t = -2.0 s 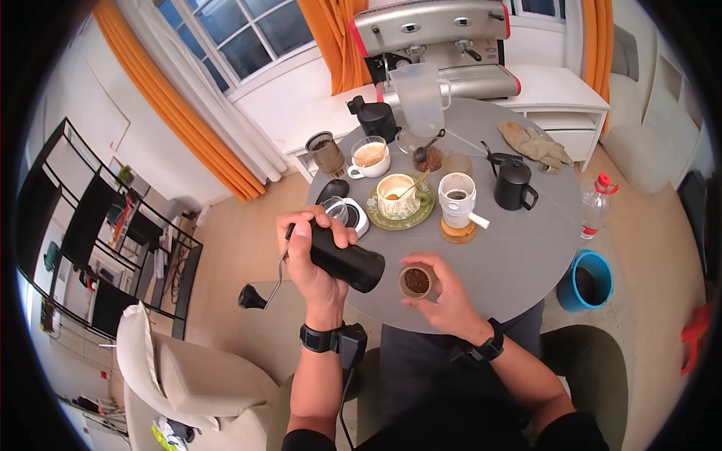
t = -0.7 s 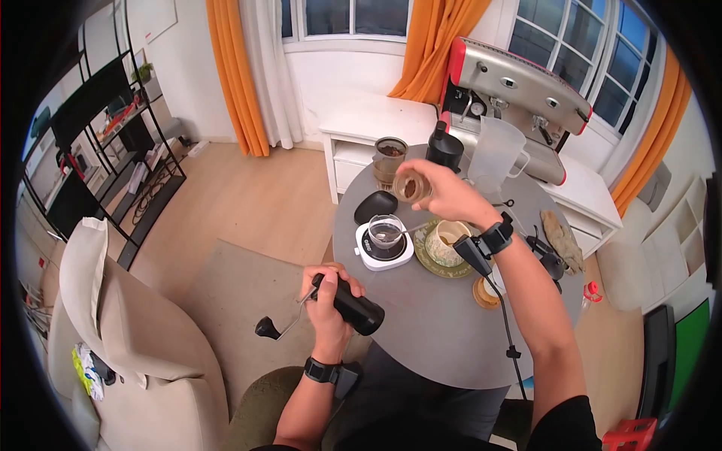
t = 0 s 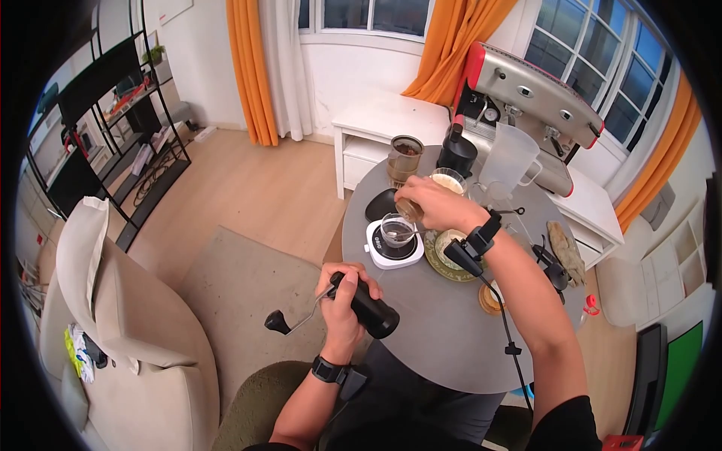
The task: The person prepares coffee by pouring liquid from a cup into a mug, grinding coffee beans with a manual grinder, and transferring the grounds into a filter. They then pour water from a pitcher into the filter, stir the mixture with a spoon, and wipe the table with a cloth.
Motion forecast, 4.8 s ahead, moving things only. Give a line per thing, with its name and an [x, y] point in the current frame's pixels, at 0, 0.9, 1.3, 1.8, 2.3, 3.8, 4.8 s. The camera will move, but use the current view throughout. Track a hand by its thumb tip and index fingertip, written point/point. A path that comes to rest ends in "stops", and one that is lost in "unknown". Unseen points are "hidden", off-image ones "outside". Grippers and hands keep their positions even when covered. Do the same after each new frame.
black manual coffee grinder body: [368, 307] [369, 309] [369, 308] [369, 309] [370, 310] [382, 317] [395, 323]
grinder crank handle with black knob and lid: [305, 316] [307, 315] [307, 314] [306, 314] [307, 315] [323, 317] [341, 331]
small glass grinder catch jar: [410, 207] [407, 210] [409, 209] [410, 207] [409, 211] [456, 272] [458, 308]
left hand: [351, 273]/[351, 273] [348, 273]/[350, 274] [347, 272]/[350, 274] [349, 274]/[348, 271] [348, 275]/[351, 274] [359, 279]/[360, 281] [382, 293]/[378, 290]
right hand: [424, 217]/[400, 202] [420, 219]/[400, 203] [424, 219]/[400, 202] [427, 217]/[400, 201] [423, 221]/[402, 203] [466, 287]/[452, 253] [452, 324]/[462, 289]

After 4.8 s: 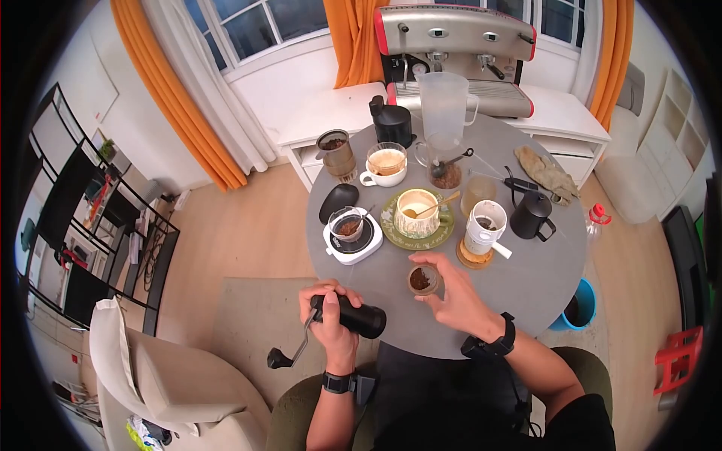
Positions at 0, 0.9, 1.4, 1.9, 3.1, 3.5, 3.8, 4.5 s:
black manual coffee grinder body: [354, 316] [366, 314] [369, 316] [370, 304] [382, 296] [381, 300] [381, 300] [391, 286]
grinder crank handle with black knob and lid: [303, 338] [313, 337] [314, 338] [322, 327] [351, 323] [350, 327] [349, 328] [388, 319]
left hand: [329, 293]/[327, 290] [336, 291]/[336, 289] [339, 291]/[338, 289] [359, 283]/[352, 281] [402, 287]/[391, 278] [401, 290]/[389, 283] [399, 290]/[387, 282] [410, 268]/[389, 265]
right hand: [425, 296]/[418, 259] [407, 301]/[429, 257] [415, 301]/[430, 265] [422, 300]/[427, 263] [422, 299]/[429, 262] [423, 302]/[431, 267] [424, 300]/[432, 266] [384, 333]/[384, 346]

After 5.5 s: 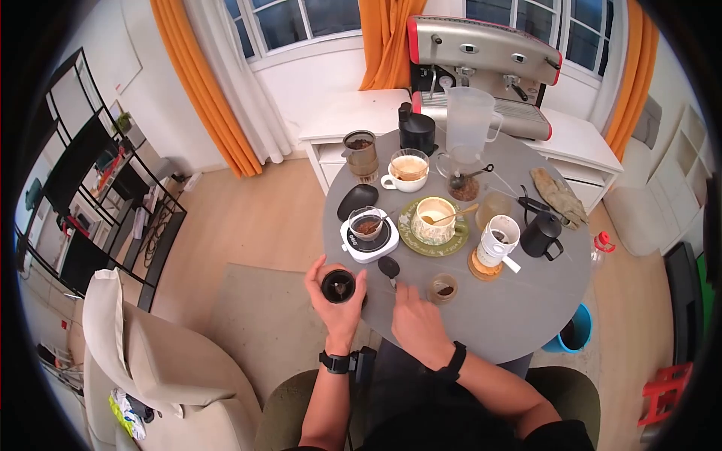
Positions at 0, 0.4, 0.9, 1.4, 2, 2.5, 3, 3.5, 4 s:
black manual coffee grinder body: [340, 288] [343, 281] [344, 276] [335, 276] [328, 280] [331, 282] [373, 290] [393, 298] [400, 302]
grinder crank handle with black knob and lid: [393, 281] [395, 274] [405, 309] stops
clear plastic cup: [365, 224] [365, 224] [365, 224] [365, 224] [365, 222] [365, 217] [402, 260] [426, 272] [432, 279]
small metal spoon: [385, 216] [385, 216] [385, 216] [385, 216] [385, 213] [385, 207] [435, 250] [457, 267] [475, 277]
left hand: [365, 274]/[322, 256] [374, 273]/[325, 249] [377, 268]/[325, 246] [366, 267]/[311, 243] [361, 273]/[306, 248] [363, 274]/[312, 249] [411, 292]/[382, 248] [423, 298]/[403, 256] [431, 302]/[413, 258]
right hand: [403, 307]/[402, 288] [403, 298]/[407, 280] [442, 298]/[455, 266] [373, 256]/[392, 218] [351, 236]/[378, 204] [352, 232]/[374, 199] [398, 288]/[408, 235] [453, 246]/[422, 238] [449, 266]/[427, 234]

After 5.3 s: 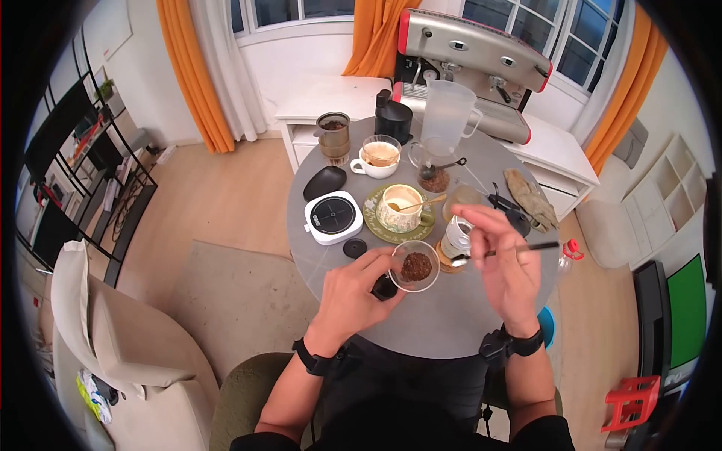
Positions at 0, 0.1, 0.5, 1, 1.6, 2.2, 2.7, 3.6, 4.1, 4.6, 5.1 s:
black manual coffee grinder body: [384, 286] [383, 284] [394, 269] [396, 240] [396, 234] [415, 243] [421, 240] [421, 240] [408, 220] [433, 218] [430, 219]
clear plastic cup: [414, 266] [415, 263] [430, 250] [462, 236] [466, 236] [450, 220] [445, 219] [441, 223] [483, 248] [440, 268] [433, 266]
left hand: [403, 287]/[396, 271] [403, 285]/[396, 269] [417, 278]/[412, 244] [437, 265]/[381, 180] [435, 255]/[380, 179] [450, 269]/[399, 182] [454, 269]/[404, 179] [453, 266]/[398, 177] [446, 239]/[385, 156] [471, 233]/[417, 142] [468, 231]/[416, 145]
right hand: [499, 239]/[462, 216] [488, 238]/[461, 216] [421, 289]/[435, 220] [449, 270]/[471, 211] [457, 271]/[476, 215] [451, 258]/[454, 192] [455, 246]/[441, 194] [456, 250]/[437, 196] [469, 275]/[494, 230] [424, 293]/[444, 250] [416, 291]/[435, 246]

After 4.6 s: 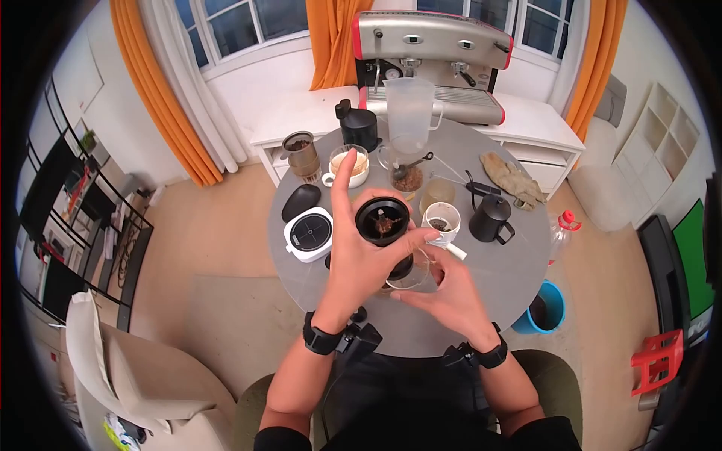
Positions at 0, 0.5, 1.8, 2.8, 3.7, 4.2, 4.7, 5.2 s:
black manual coffee grinder body: [384, 223] [380, 226] [271, 280] [294, 274] [286, 278] [276, 284] stops
small glass grinder catch jar: [384, 286] [384, 286] [384, 286] [389, 279] [368, 288] [331, 226] [332, 235] [316, 201]
clear plastic cup: [410, 269] [399, 269] [309, 230] [301, 228] stops
left hand: [427, 232]/[355, 152] [422, 230]/[354, 156] [302, 271]/[233, 239] [327, 269]/[259, 233] [319, 272]/[251, 237] [307, 279]/[237, 244] stops
right hand: [397, 297]/[415, 250] [387, 296]/[404, 248] [303, 242]/[315, 215] [382, 303]/[397, 257] [369, 311]/[360, 264] [328, 247]/[331, 201] [332, 255]/[333, 214] [328, 216]/[311, 185]

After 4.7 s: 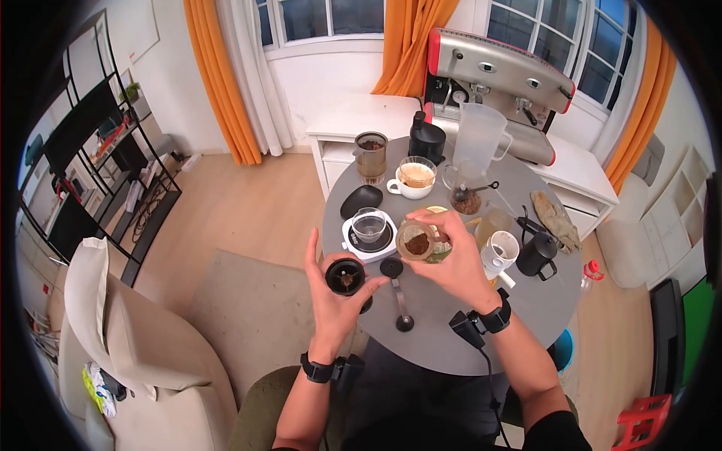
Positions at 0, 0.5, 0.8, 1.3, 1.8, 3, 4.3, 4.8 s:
black manual coffee grinder body: [346, 278] [347, 280] [347, 281] [346, 281] [346, 281] [345, 277] [371, 183] [372, 184]
small glass grinder catch jar: [417, 241] [397, 205] [383, 209] [375, 209] [383, 207] [409, 201] [380, 160] [373, 164]
right hand: [409, 261]/[420, 222] [403, 222]/[394, 188] [394, 213]/[377, 196] [391, 209]/[369, 195] [395, 212]/[377, 192] [407, 224]/[406, 181] [399, 174]/[375, 146] [392, 173]/[367, 155]

